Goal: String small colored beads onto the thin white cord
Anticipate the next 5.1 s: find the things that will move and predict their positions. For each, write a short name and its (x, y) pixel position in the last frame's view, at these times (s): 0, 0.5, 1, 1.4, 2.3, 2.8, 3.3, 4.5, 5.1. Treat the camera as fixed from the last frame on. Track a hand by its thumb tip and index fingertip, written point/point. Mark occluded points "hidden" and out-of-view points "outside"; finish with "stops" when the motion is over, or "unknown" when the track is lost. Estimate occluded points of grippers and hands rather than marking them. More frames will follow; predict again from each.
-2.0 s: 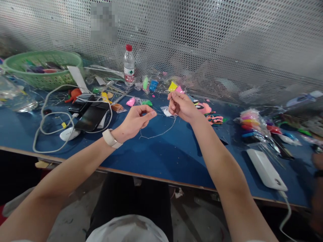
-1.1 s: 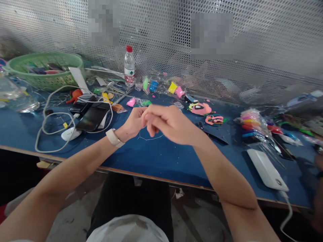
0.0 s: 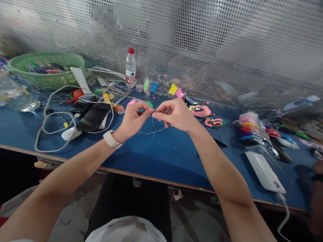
thin white cord: (154, 132) (155, 133) (155, 132) (158, 143) (162, 140) (161, 145) (162, 140) (164, 146) (165, 145)
left hand: (159, 109)/(151, 114) (158, 108)/(151, 113) (158, 109)/(151, 114) (158, 117)/(158, 122) (160, 123)/(159, 126) (160, 125)/(157, 127) (160, 123)/(159, 128) (163, 127)/(161, 132) (163, 127)/(164, 130)
right hand: (149, 115)/(156, 117) (152, 110)/(158, 116) (152, 110)/(155, 112) (159, 115)/(159, 114) (168, 121)/(168, 121) (166, 122)/(168, 121) (169, 121)/(170, 120) (168, 125)/(170, 125) (166, 127)/(168, 127)

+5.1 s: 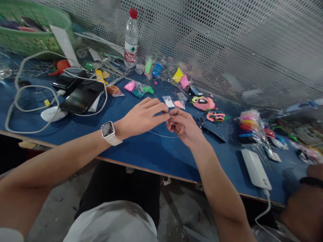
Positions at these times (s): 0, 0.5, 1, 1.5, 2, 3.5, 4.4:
thin white cord: (164, 136) (163, 131) (161, 141) (161, 143) (161, 140) (158, 147) (157, 131)
left hand: (164, 116)/(164, 119) (164, 113)/(163, 120) (167, 113)/(165, 119) (169, 113)/(166, 118) (165, 112)/(166, 115) (165, 111)/(168, 117) (155, 103)/(157, 108)
right hand: (167, 117)/(170, 116) (167, 118)/(167, 110) (169, 113)/(170, 107) (171, 112)/(168, 108) (170, 112)/(167, 114) (176, 111)/(172, 114) (185, 110)/(176, 113)

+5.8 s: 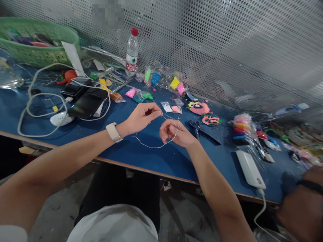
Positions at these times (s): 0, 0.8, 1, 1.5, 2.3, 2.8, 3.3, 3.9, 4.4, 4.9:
thin white cord: (157, 147) (158, 143) (158, 142) (160, 148) (161, 146) (165, 146) (168, 150) (169, 157) (163, 149) (163, 145)
left hand: (163, 112)/(160, 117) (160, 111)/(158, 116) (156, 112)/(158, 116) (156, 115)/(155, 119) (157, 116)/(157, 120) (159, 115)/(162, 118) (166, 121)/(162, 129) (168, 134)/(162, 142) (163, 121)/(160, 129) (165, 118)/(160, 127)
right hand: (169, 126)/(161, 130) (164, 124)/(163, 126) (164, 122)/(160, 125) (163, 119)/(161, 123) (163, 117)/(160, 121) (167, 117)/(163, 118) (167, 117)/(165, 119) (169, 125)/(170, 130) (169, 124)/(166, 127) (169, 128)/(163, 124)

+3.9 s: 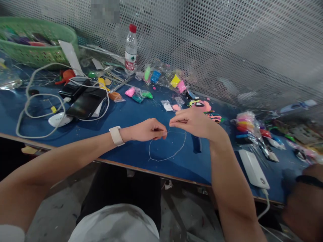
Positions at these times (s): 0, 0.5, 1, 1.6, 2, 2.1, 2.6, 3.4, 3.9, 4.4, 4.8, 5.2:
thin white cord: (170, 157) (163, 149) (163, 145) (165, 146) (163, 148) (162, 148) (166, 148) (163, 165) (161, 158) (157, 144) (156, 146) (166, 138)
left hand: (168, 134)/(162, 142) (163, 121)/(160, 129) (164, 118)/(159, 127) (160, 114)/(163, 118) (162, 116)/(164, 121) (161, 115)/(164, 119) (161, 115)/(162, 119) (168, 130)/(165, 135) (161, 128)/(160, 133) (157, 116)/(157, 122) (158, 117)/(158, 123) (159, 109)/(161, 114)
right hand: (169, 124)/(170, 129) (169, 123)/(166, 126) (169, 128)/(163, 124) (171, 124)/(167, 124) (169, 130)/(165, 132) (170, 132)/(169, 132) (164, 120)/(162, 124) (169, 125)/(169, 129) (173, 121)/(169, 126) (166, 130)/(161, 129) (165, 133)/(158, 124) (212, 112)/(206, 102)

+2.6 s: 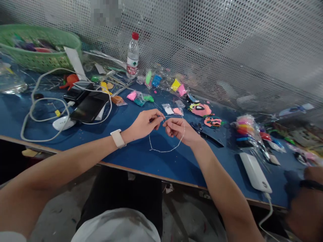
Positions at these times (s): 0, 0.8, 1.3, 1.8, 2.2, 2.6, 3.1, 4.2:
thin white cord: (168, 151) (165, 168) (163, 162) (158, 147) (158, 149) (168, 142) (167, 153) (161, 154)
left hand: (162, 119)/(164, 122) (169, 133)/(167, 138) (162, 131)/(161, 136) (159, 119)/(159, 125) (159, 121)/(160, 126) (161, 112)/(163, 118) (164, 121)/(165, 123) (163, 126)/(162, 129)
right hand: (166, 123)/(164, 128) (170, 128)/(170, 132) (175, 124)/(171, 130) (167, 133)/(163, 133) (167, 136)/(160, 127) (212, 116)/(207, 106) (166, 129)/(166, 129) (171, 125)/(167, 125)

